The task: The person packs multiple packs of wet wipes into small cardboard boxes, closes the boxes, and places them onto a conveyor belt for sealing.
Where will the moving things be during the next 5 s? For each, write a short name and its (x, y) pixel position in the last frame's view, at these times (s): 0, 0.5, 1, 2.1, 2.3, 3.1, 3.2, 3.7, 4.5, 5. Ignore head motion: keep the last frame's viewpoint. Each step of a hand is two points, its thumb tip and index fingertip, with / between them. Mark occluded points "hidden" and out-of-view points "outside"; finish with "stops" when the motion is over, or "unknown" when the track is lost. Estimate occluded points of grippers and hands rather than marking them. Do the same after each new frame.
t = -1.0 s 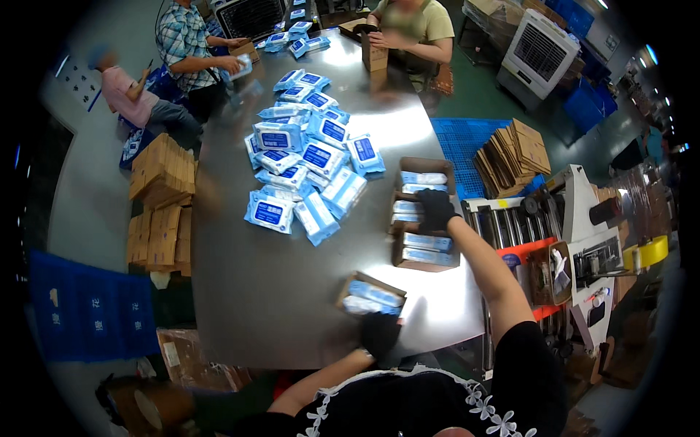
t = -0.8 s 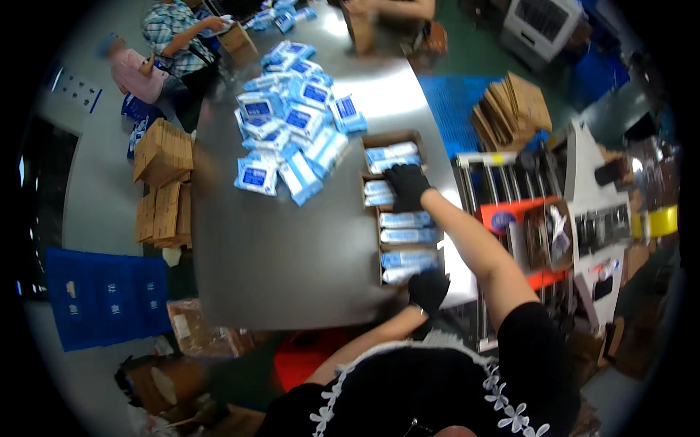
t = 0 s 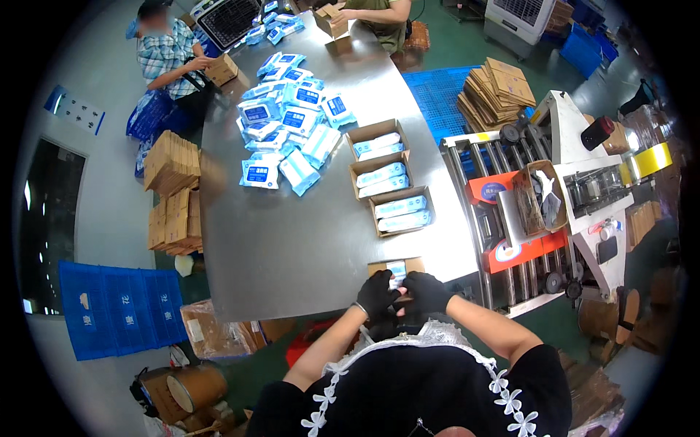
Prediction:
small cardboard box of wet wipes: (396, 279) (427, 273) (484, 227) hidden hidden hidden hidden hidden hidden hidden
small cardboard box of wet wipes: (400, 213) (400, 213) (400, 213) (396, 261) (430, 252) hidden hidden hidden hidden hidden
small cardboard box of wet wipes: (382, 178) (382, 178) (382, 178) (382, 178) (382, 178) (375, 258) (379, 269) (377, 258) (484, 225) hidden
small cardboard box of wet wipes: (376, 144) (376, 144) (376, 144) (376, 144) (376, 144) (376, 144) (376, 144) (376, 144) (376, 144) (384, 229)
left hand: (397, 291)/(391, 282) (415, 278)/(402, 263) (395, 238)/(388, 248) (382, 267)/(374, 254) (410, 256)/(407, 243) (372, 281)/(366, 275) (377, 290)/(372, 277) (365, 268)/(365, 262) (372, 179)/(358, 155) (373, 255)/(366, 256)
right hand: (404, 300)/(408, 284) (411, 264)/(417, 253) (464, 237)/(469, 213) (367, 255)/(365, 247) (398, 255)/(399, 239) (389, 277)/(387, 258) (377, 282)/(377, 272) (366, 279)/(362, 268) (459, 244)/(457, 226) (416, 258)/(416, 235)

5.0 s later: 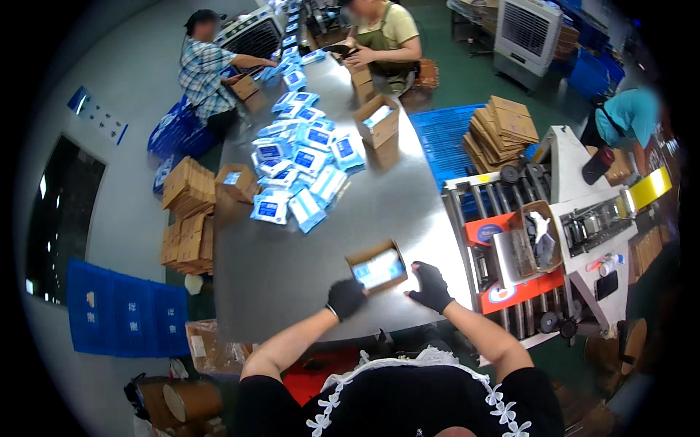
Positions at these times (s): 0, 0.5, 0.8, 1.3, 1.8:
small cardboard box of wet wipes: (377, 269) (371, 304) (377, 300) (464, 266) (486, 265)
left hand: (368, 293)/(363, 293) (370, 318)/(362, 303) (364, 311)/(363, 302) (415, 296)/(411, 284) (374, 330)/(373, 327)
right hand: (409, 297)/(410, 275) (375, 313)/(369, 300) (339, 311)/(335, 294) (439, 286)/(437, 271) (436, 311)/(437, 298)

